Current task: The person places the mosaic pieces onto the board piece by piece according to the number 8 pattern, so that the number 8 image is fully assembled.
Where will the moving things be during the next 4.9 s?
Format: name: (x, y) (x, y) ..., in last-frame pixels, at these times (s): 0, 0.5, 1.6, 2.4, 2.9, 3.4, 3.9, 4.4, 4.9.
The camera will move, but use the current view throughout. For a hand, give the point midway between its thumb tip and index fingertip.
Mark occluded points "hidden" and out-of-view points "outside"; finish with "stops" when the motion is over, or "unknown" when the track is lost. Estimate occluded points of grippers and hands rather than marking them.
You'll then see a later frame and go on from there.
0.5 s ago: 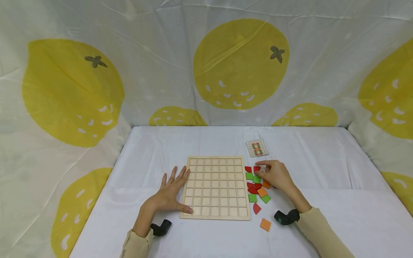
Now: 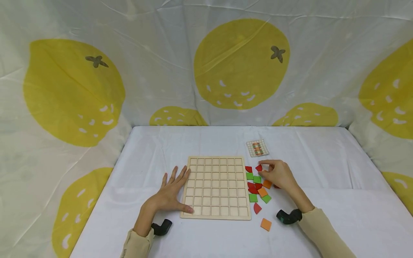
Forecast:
red quarter-circle tile: (259, 168) (259, 167) (236, 167) (224, 168) stops
right hand: (255, 169) (258, 169) (232, 169) (221, 168) (219, 168) (241, 170) (265, 172) stops

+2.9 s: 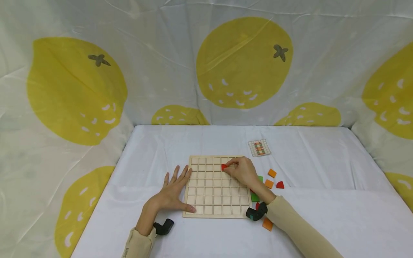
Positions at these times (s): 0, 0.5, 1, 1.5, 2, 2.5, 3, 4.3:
orange square tile: (272, 173) (272, 173) (272, 172) (271, 172) (267, 171) (266, 171) (252, 167) (219, 167)
right hand: (221, 168) (243, 169) (266, 172) (269, 174) (267, 174) (265, 173) (250, 169) (216, 168)

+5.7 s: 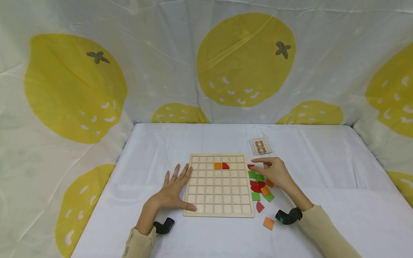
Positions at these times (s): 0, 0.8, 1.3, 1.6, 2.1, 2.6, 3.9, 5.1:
red quarter-circle tile: (250, 167) (250, 167) (251, 167) (252, 165) (255, 165) (251, 166) (241, 162) (210, 167)
right hand: (247, 166) (252, 168) (249, 168) (250, 167) (252, 166) (251, 169) (238, 163) (206, 167)

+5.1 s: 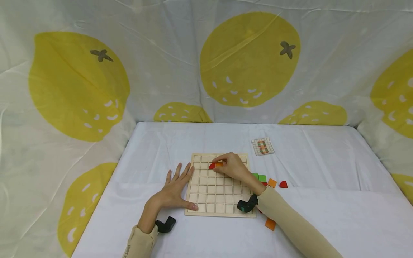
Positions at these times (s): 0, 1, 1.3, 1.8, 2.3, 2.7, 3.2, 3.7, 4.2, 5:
green square tile: (262, 178) (262, 178) (262, 178) (262, 178) (262, 178) (262, 178) (262, 175) (264, 172) (259, 169) (232, 173)
right hand: (208, 167) (209, 166) (209, 166) (221, 164) (254, 170) (260, 177) (261, 175) (263, 173) (258, 171) (230, 174)

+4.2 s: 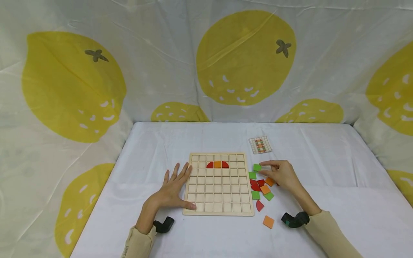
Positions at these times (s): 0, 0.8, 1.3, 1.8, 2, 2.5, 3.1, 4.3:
green square tile: (257, 168) (230, 172) (229, 172) (227, 172) stops
right hand: (256, 170) (228, 173) (227, 172) (224, 172) (223, 172) (221, 172) (245, 170) (253, 188)

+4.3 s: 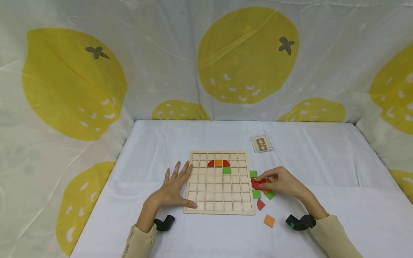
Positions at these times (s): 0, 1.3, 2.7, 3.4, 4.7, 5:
red quarter-circle tile: (262, 181) (260, 179) (254, 179) (230, 179) (227, 178) (227, 178)
right hand: (254, 186) (251, 182) (249, 182) (225, 182) (222, 178) (229, 175)

